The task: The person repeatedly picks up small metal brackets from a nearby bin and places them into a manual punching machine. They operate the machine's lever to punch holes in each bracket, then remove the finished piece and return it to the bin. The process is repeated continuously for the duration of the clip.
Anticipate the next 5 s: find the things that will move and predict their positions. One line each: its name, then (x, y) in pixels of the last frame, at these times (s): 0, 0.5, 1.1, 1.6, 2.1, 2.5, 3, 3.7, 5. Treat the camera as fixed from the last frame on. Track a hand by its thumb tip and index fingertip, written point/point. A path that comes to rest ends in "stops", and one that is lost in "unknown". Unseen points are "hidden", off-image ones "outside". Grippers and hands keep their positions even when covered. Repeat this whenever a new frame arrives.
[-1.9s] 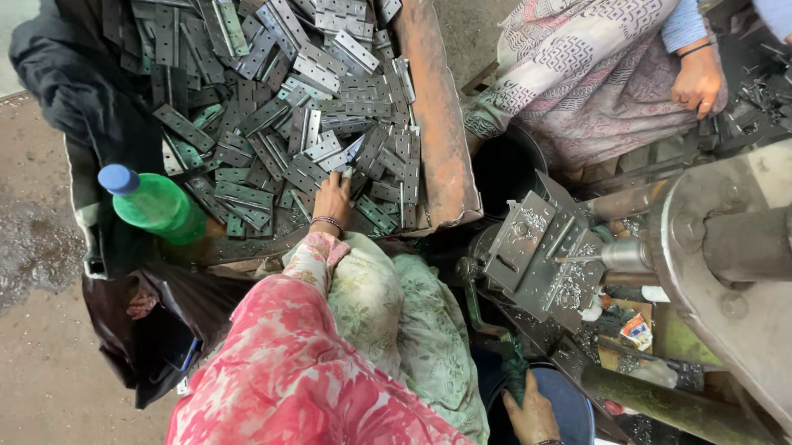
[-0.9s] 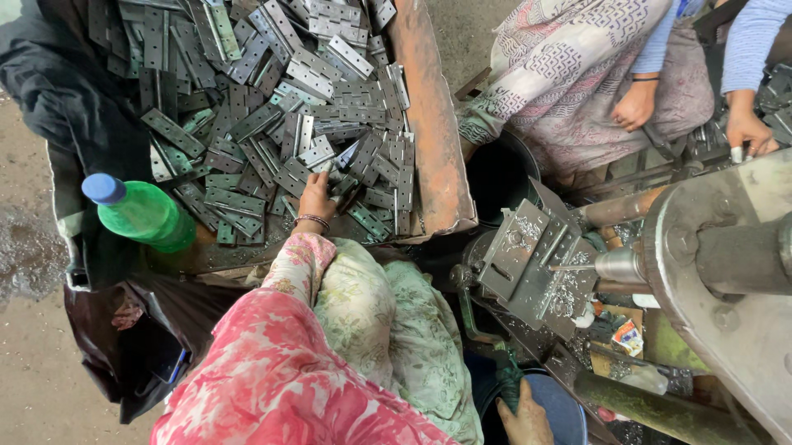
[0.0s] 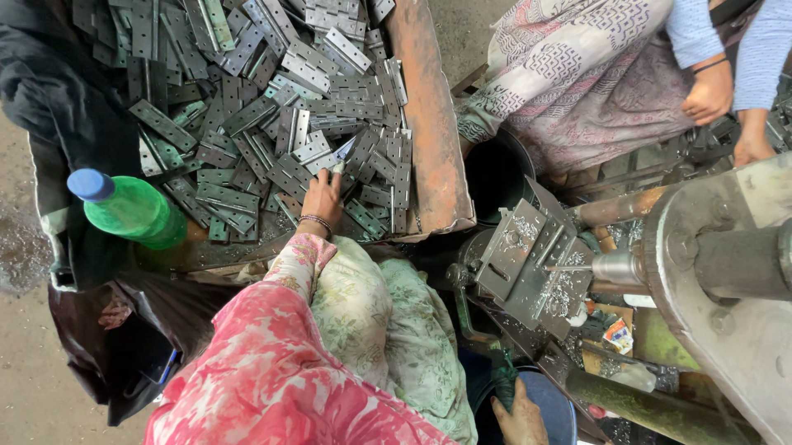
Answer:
machine lever with green wrapped handle: (501, 368) (501, 370) (540, 444) outside outside outside (505, 442) (518, 442) outside
steel hinge bracket: (338, 189) (335, 186) (514, 315) (529, 328) (537, 311) (543, 297) (550, 284) (551, 277) (529, 330)
left hand: (335, 193)/(342, 162) (327, 183)/(326, 155) (520, 321)/(532, 289) (533, 389)/(533, 368) (541, 370)/(543, 345) (549, 349)/(542, 333) (558, 332)/(552, 317) (569, 325)/(562, 308) (537, 367)/(554, 340)
right hand: (493, 398)/(521, 373) (494, 402)/(519, 379) outside/(544, 434) outside/(546, 443) outside/(515, 426) outside/(517, 425) outside/(512, 421) outside/(524, 433) (577, 419)/(587, 412)

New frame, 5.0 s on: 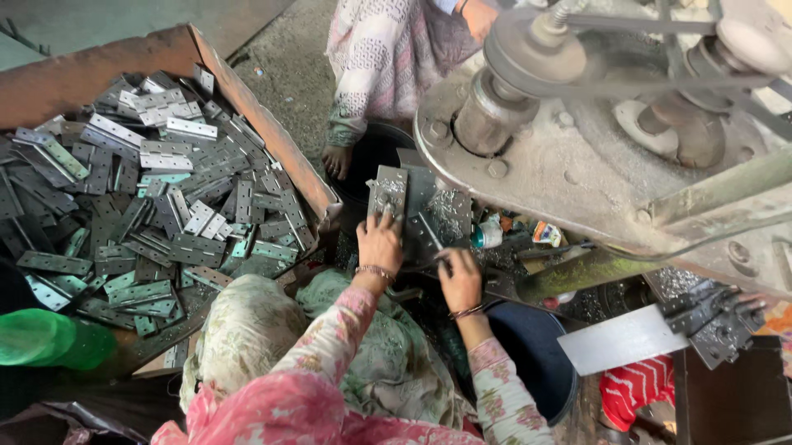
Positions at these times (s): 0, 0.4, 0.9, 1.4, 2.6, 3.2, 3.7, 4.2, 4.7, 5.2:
machine lever with green wrapped handle: (436, 316) (436, 316) (424, 324) (423, 322) (428, 314) (424, 285) (414, 283) (423, 301) (426, 305) (423, 310)
steel hinge bracket: (426, 235) (419, 236) (417, 218) (420, 207) (418, 182) stops
steel hinge bracket: hidden hidden hidden hidden hidden hidden (169, 215) (386, 206) (418, 231) (412, 216)
left hand: (398, 243)/(399, 216) (417, 276)/(413, 249) (410, 247)/(407, 238) (409, 229)/(407, 218) (391, 228)/(388, 222) (182, 222)/(168, 196) (174, 214)/(159, 188) (370, 223)/(382, 211) (417, 269)/(410, 239) (417, 238)/(407, 231)
right hand: (442, 262)/(442, 252) (434, 302)/(436, 285) (420, 346)/(437, 310) (425, 348)/(439, 312) (431, 338)/(446, 306) (432, 311)/(446, 282) (422, 310)/(436, 283) (431, 329)/(443, 298) (434, 332)/(446, 301) (426, 341)/(444, 309)

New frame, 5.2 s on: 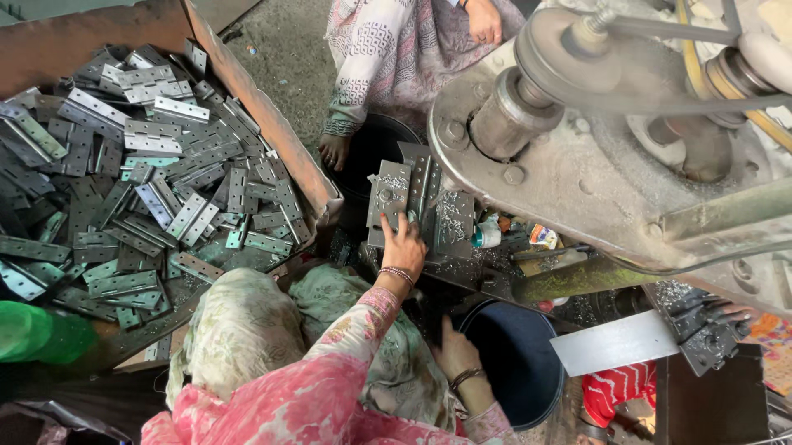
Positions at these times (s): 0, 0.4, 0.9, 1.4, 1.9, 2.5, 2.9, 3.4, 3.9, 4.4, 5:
machine lever with green wrapped handle: (428, 318) (423, 335) (421, 328) (420, 325) (423, 321) (428, 323) (444, 306) (450, 320) (430, 319) (428, 329) (432, 322)
steel hinge bracket: (421, 221) (419, 223) (423, 210) (424, 191) (428, 180) (420, 247) (421, 266) (427, 244) (420, 221) (419, 216) (423, 200)
left hand: (426, 245)/(415, 236) (424, 250)/(414, 240) (416, 237)/(412, 229) (416, 225)/(414, 218) (427, 201)/(421, 195) (409, 279)/(410, 262) (421, 294)/(422, 278) (414, 246)/(411, 220) (422, 254)/(414, 246) (419, 248)/(411, 240) (419, 227)/(414, 219)
right hand: (429, 348)/(448, 316) (421, 351)/(441, 317) (421, 349)/(438, 317) (419, 345)/(434, 313) (416, 341)/(433, 307) (434, 348)/(448, 316) (446, 316)/(461, 291) (453, 268)/(457, 257) (439, 348)/(451, 311) (430, 355)/(446, 317) (435, 347)/(450, 316)

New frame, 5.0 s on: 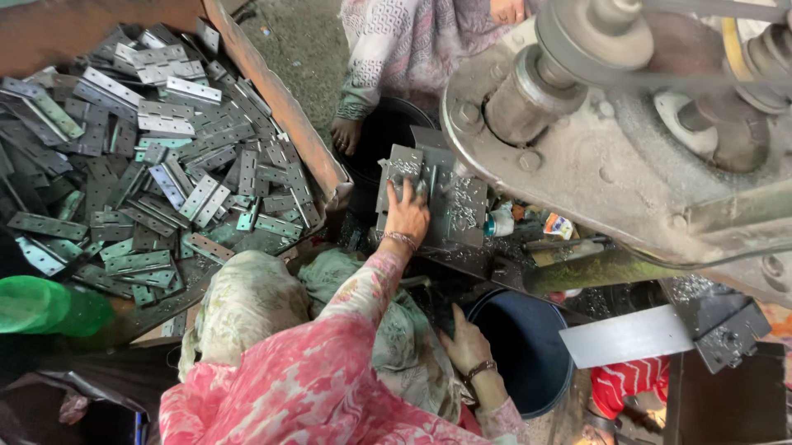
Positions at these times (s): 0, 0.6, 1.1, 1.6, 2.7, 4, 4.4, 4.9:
machine lever with green wrapped handle: (438, 309) (436, 307) (438, 303) (434, 288) (433, 295) (438, 306) (430, 316) (430, 316)
steel hinge bracket: (433, 185) (436, 167) (433, 171) (433, 171) (433, 171) (433, 171) (433, 162) (435, 152)
steel hinge bracket: hidden hidden hidden (189, 236) (298, 207) (433, 223) (430, 208) (430, 196)
left hand: (427, 213)/(422, 205) (437, 182)/(430, 176) (391, 224)/(392, 216) (194, 238)/(206, 223) (288, 210)/(309, 191) (437, 246)/(424, 226) (430, 233)/(425, 219) (427, 222)/(425, 211)
right hand: (440, 334)/(456, 304) (436, 332)/(452, 300) (439, 329)/(455, 298) (437, 314)/(454, 285) (435, 323)/(451, 300) (443, 333)/(459, 303) (428, 338)/(445, 303) (426, 336)/(445, 303)

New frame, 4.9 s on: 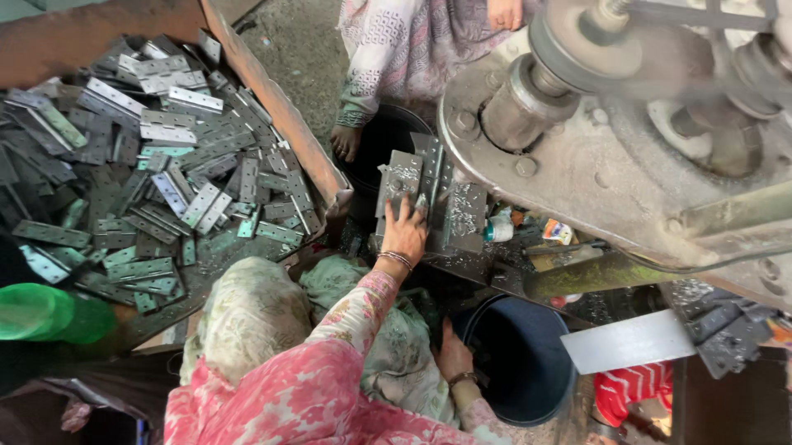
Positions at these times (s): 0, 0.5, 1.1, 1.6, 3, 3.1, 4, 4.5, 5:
steel hinge bracket: (429, 201) (433, 186) (437, 175) (427, 239) (427, 216) (429, 214) (433, 210) (437, 193) (439, 180)
left hand: (427, 227)/(425, 216) (427, 208)/(424, 202) (430, 193)/(428, 188) (415, 276)/(421, 254) (431, 246)/(424, 237) (432, 243)/(423, 234) (427, 245)/(423, 237) (425, 225)/(423, 216) (434, 205)/(429, 201)
right hand: (427, 341)/(446, 308) (427, 339)/(444, 306) (426, 334)/(444, 304) (441, 345)/(456, 313) (443, 327)/(453, 296) (437, 346)/(451, 308) (436, 344)/(451, 308) (444, 343)/(459, 308) (443, 341)/(457, 309)

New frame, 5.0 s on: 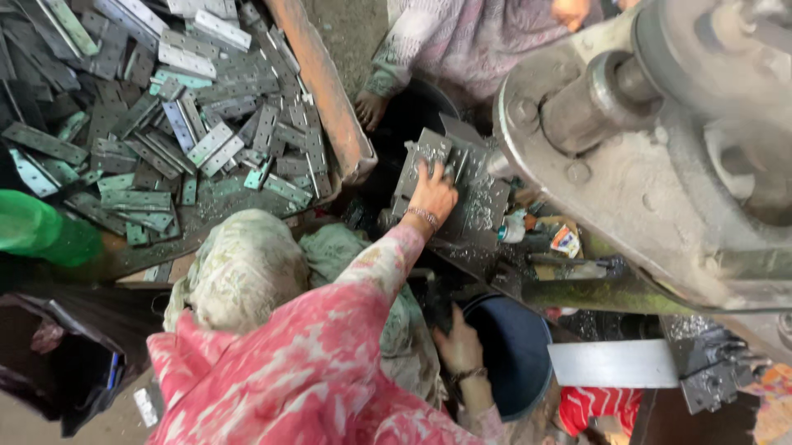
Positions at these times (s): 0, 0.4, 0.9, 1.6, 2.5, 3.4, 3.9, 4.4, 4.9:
machine lever with green wrapped handle: (438, 307) (424, 307) (441, 289) (440, 278) (440, 301) (434, 306) (434, 307) (436, 303) (431, 308)
steel hinge bracket: (459, 169) (462, 163) (459, 161) (459, 161) (459, 161) (457, 147) (465, 137) hidden hidden
steel hinge bracket: hidden hidden hidden (197, 111) (447, 219) (451, 194) (458, 182) (459, 176) (457, 174)
left hand: (457, 195)/(452, 190) (452, 194)/(450, 186) (271, 160)/(266, 154) (215, 139)/(212, 114) (448, 263)/(452, 236) (439, 216)/(441, 203) (443, 196)/(442, 187) (447, 193)/(441, 186) (448, 200)/(442, 190)
right hand: (435, 333)/(454, 304) (420, 326)/(443, 300) (438, 316)/(457, 286) (439, 306)/(457, 277) (439, 331)/(459, 298) (433, 334)/(452, 305) (433, 332)/(451, 306) (435, 330)/(454, 300) (428, 332)/(450, 303)

